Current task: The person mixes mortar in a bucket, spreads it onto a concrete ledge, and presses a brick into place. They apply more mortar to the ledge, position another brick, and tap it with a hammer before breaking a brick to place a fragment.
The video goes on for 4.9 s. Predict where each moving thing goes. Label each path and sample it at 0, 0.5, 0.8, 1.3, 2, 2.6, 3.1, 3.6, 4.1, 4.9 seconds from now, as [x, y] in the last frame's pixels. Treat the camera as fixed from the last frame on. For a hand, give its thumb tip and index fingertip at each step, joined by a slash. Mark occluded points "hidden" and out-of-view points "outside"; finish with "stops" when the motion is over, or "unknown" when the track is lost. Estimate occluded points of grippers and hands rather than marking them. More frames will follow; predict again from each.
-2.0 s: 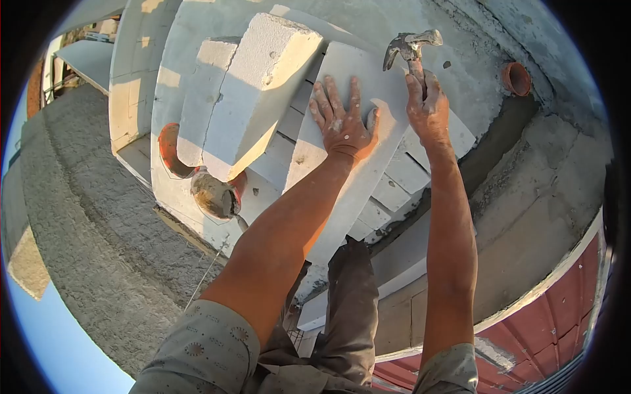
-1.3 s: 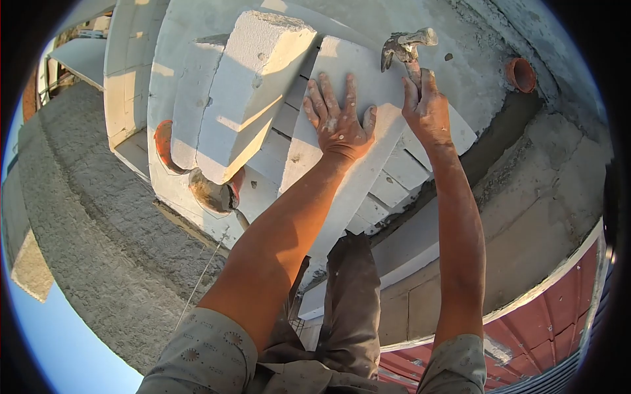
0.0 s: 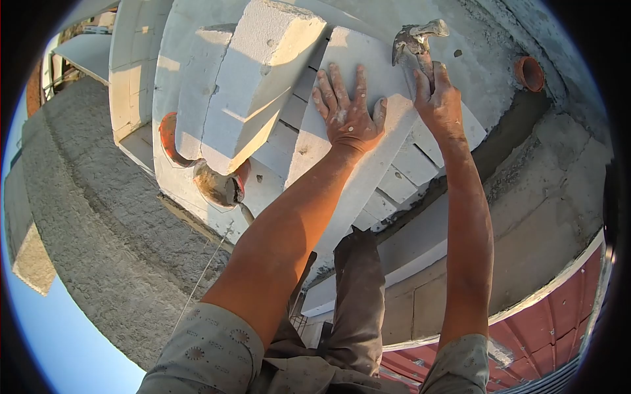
claw hammer: [422, 53] [444, 138] [390, 190] [385, 178] [482, 131] [451, 122] [437, 78] [471, 77] [472, 77] [435, 68]
large white aerated concrete block: [351, 134] [351, 134] [351, 134] [351, 132] [368, 109] stops
left hand: [382, 103]/[359, 67] [383, 103]/[359, 67] [384, 103]/[360, 67] [324, 132]/[300, 126] [414, 71]/[397, 35] [407, 70]/[397, 36] stops
right hand: [417, 74]/[428, 69] [426, 151]/[437, 154] [381, 181]/[384, 180] [373, 173]/[374, 173] [469, 137]/[477, 122] [440, 123]/[454, 110] [436, 96]/[446, 86] [457, 90]/[456, 92] [456, 93]/[463, 83] [446, 90]/[452, 84]

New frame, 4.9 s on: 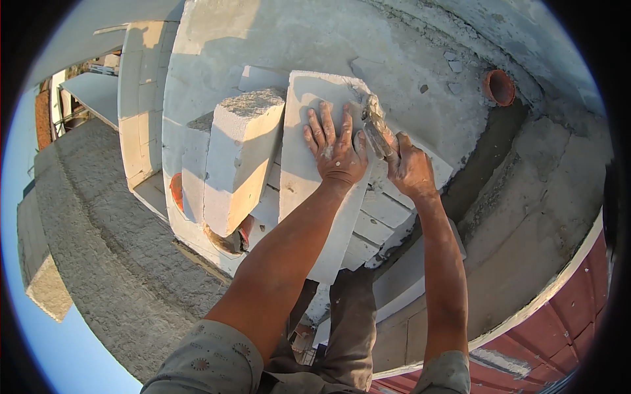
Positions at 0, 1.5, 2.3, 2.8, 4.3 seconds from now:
claw hammer: [380, 129] [404, 174] [384, 141] [413, 100] [422, 163]
right hand: [390, 149]/[399, 139] [390, 184]/[399, 178] [384, 155]/[390, 151] [395, 122]/[393, 123] [408, 175]/[405, 180]

